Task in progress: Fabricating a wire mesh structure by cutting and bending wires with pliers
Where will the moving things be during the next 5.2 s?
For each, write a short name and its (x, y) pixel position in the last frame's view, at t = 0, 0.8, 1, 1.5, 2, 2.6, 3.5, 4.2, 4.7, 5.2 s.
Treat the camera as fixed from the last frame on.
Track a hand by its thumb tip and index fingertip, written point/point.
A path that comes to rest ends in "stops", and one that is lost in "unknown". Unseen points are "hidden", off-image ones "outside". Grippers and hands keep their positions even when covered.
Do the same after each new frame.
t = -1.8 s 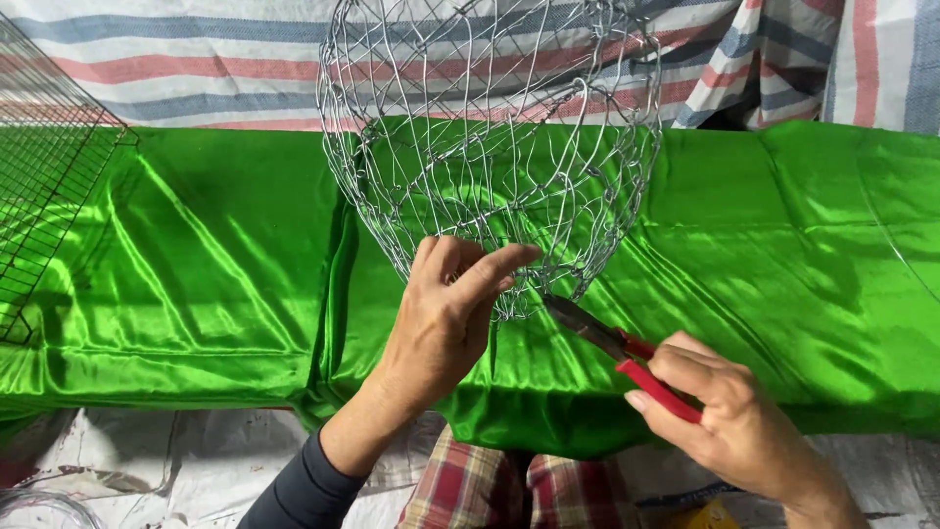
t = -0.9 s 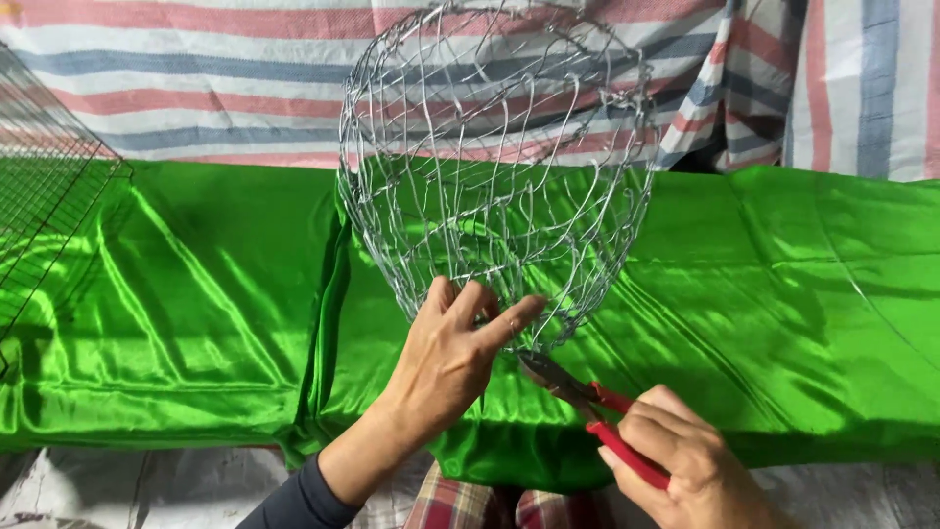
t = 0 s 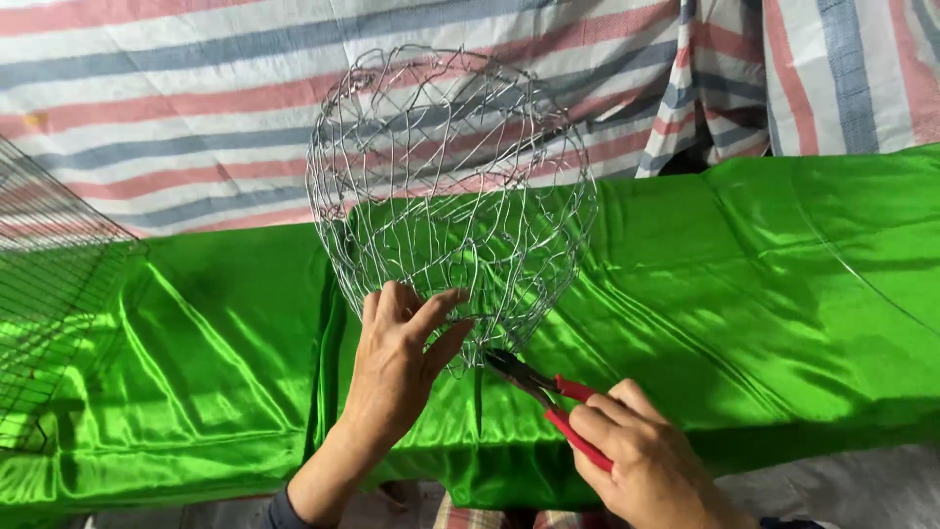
silver wire mesh basket: (452, 203) (447, 199) (453, 199) (447, 189) (440, 194) (422, 204) (423, 194) (403, 190) (390, 188) (393, 185)
red-handled pliers: (552, 397) (514, 385) (503, 395) (494, 371) (467, 341) (478, 384) hidden hidden (492, 328) (492, 328)
left hand: (467, 328)/(464, 293) (479, 332)/(439, 318) (475, 332)/(434, 323) (464, 319)/(440, 318) (457, 314)/(438, 313) (442, 312)/(430, 303) (450, 336)/(441, 320) (432, 334)/(391, 308) (476, 305)/(446, 279) (447, 299)/(436, 272)
right hand: (573, 448)/(562, 426) (532, 430)/(529, 413) (510, 440)/(508, 426) (483, 406)/(504, 420) (452, 378)/(464, 384) (477, 431)/(459, 418) (508, 310)/(495, 286) (462, 288)/(451, 276) (440, 272)/(428, 263) (435, 276)/(429, 255)

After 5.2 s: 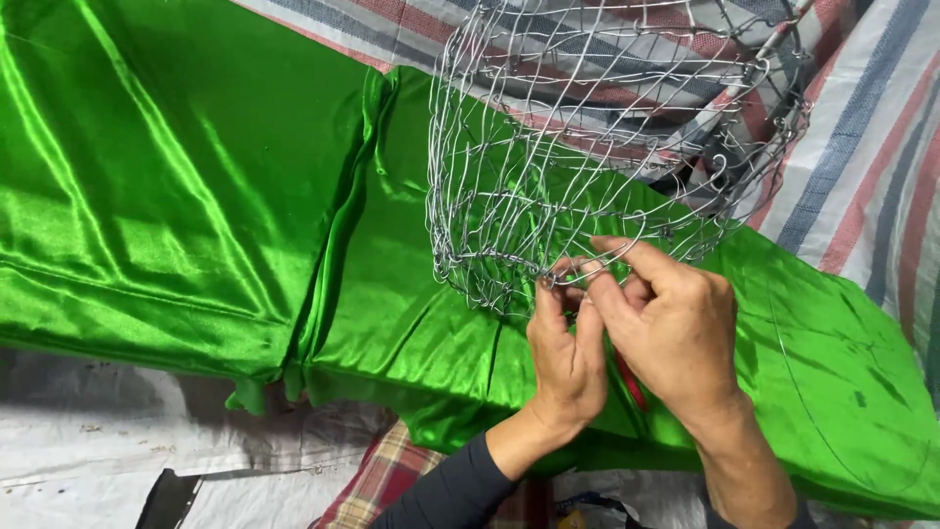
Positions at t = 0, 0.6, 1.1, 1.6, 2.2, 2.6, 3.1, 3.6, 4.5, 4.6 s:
silver wire mesh basket: (605, 140) (631, 142) (662, 156) (654, 159) (634, 170) (638, 171) (634, 164) (631, 158) (638, 169) (635, 170)
left hand: (592, 301)/(582, 261) (585, 286)/(575, 245) (622, 319)/(610, 261) (576, 288)/(597, 274) (593, 293)/(573, 300) (596, 295)/(577, 304) (592, 290)/(576, 296) (606, 276)/(617, 274) (613, 304)/(622, 295) (622, 308)/(625, 301)
right hand: (600, 272)/(602, 244) (616, 271)/(605, 258) (653, 292)/(637, 293) (634, 320)/(619, 336) (641, 337)/(633, 324) (622, 309)/(633, 307) (622, 305)/(616, 288) (627, 308)/(625, 293) (675, 321)/(677, 283) (673, 321)/(674, 286)

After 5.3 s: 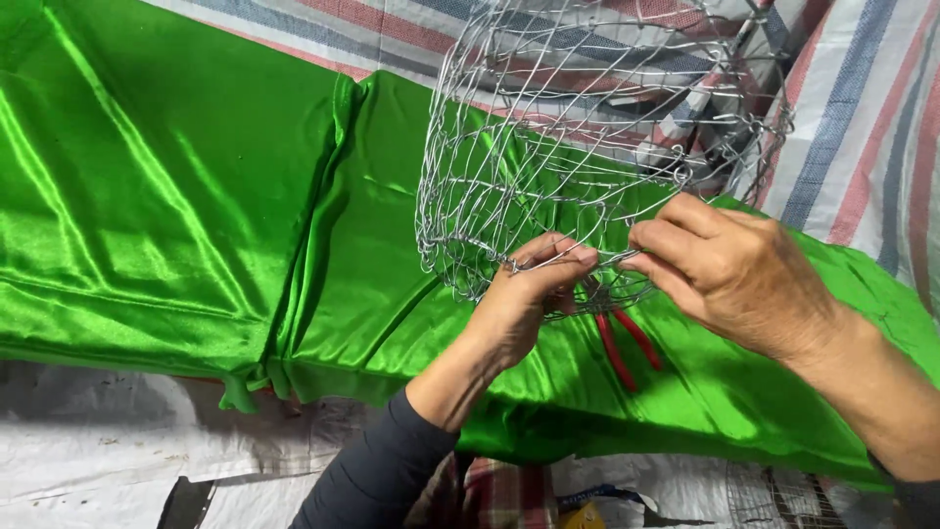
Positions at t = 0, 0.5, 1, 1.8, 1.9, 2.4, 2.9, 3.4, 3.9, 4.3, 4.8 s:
silver wire mesh basket: (595, 140) (594, 137) (582, 147) (549, 151) (546, 151) (560, 157) (579, 155) (568, 149) (567, 139) (572, 137) (568, 153)
left hand: (586, 264)/(585, 263) (591, 267)/(599, 274) (593, 266)/(603, 269) (615, 275)/(626, 279) (613, 273)/(623, 278) (613, 285)/(618, 291) (615, 286)/(617, 298) (614, 282)/(596, 291) (591, 275)/(574, 286) (567, 259)/(553, 262) (580, 283)/(585, 288)
right hand: (644, 257)/(645, 241) (645, 253)/(641, 235) (638, 279)/(651, 285) (625, 267)/(643, 267) (621, 268)/(647, 263) (635, 254)/(648, 252) (646, 255)/(659, 254) (617, 260)/(634, 249) (616, 261)/(615, 252) (604, 265)/(616, 257) (616, 279)/(626, 277)

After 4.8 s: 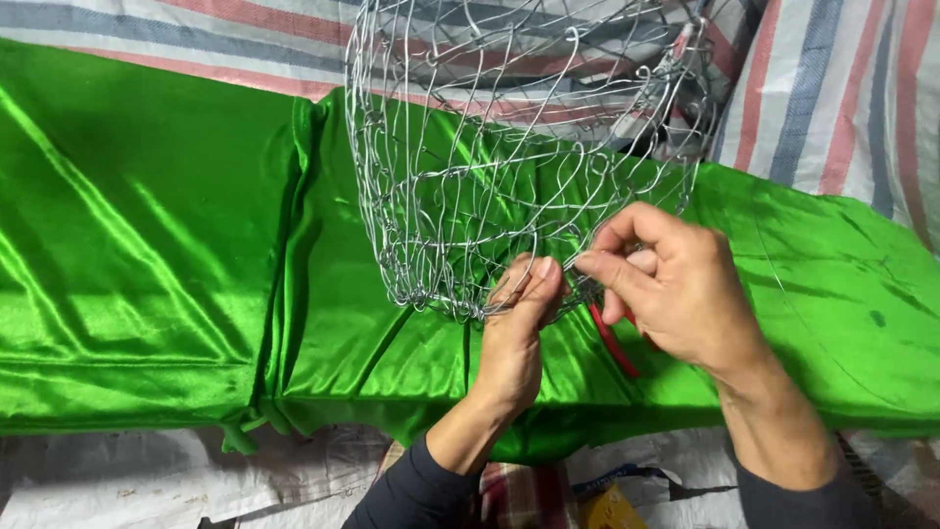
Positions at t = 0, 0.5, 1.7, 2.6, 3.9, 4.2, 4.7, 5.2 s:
silver wire mesh basket: (520, 140) (497, 134) (544, 125) (534, 121) (497, 115) (497, 114) (514, 117) (540, 125)
left hand: (555, 271)/(562, 276) (545, 265)/(555, 279) (463, 276)/(483, 238) (502, 268)/(509, 245) (517, 262)/(543, 256) (521, 257)/(542, 244) (542, 275)/(562, 242) (565, 288)/(573, 250)
right hand: (589, 264)/(598, 260) (594, 259)/(610, 241) (572, 247)/(592, 212) (586, 254)/(589, 230) (567, 210)/(545, 241) (596, 257)/(598, 247) (603, 360)/(617, 327) (607, 353)/(618, 348)

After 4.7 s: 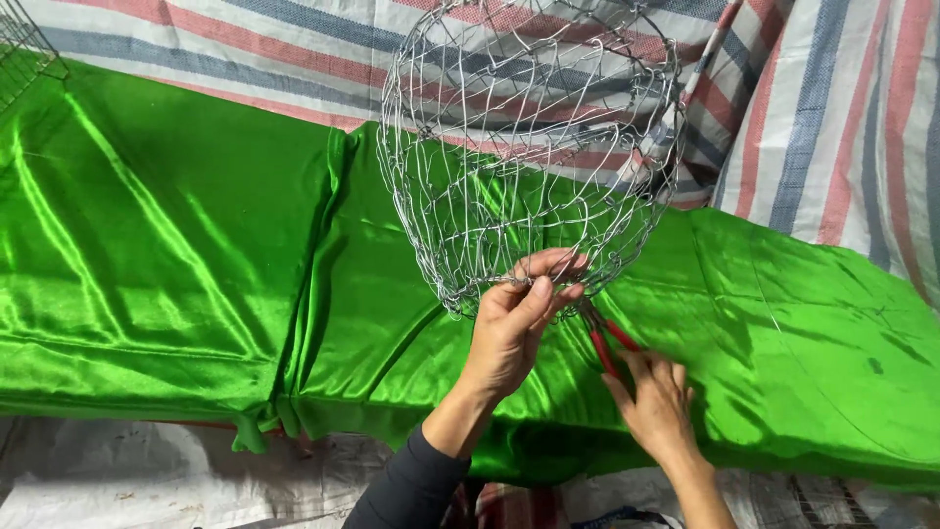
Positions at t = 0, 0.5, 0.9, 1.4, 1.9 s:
silver wire mesh basket: (529, 150) (550, 158) (570, 175) (569, 178) (562, 179)
red-handled pliers: (604, 332) (601, 343) (661, 387) (609, 404) (579, 396)
left hand: (547, 284)/(566, 257) (568, 299)/(576, 267) (577, 310)/(599, 299) (579, 313)/(598, 311) (572, 317)/(587, 322)
right hand: (605, 384)/(620, 353) (610, 378)/(621, 376) (708, 421)/(680, 439) (621, 455)/(630, 450) (568, 442)/(589, 428)

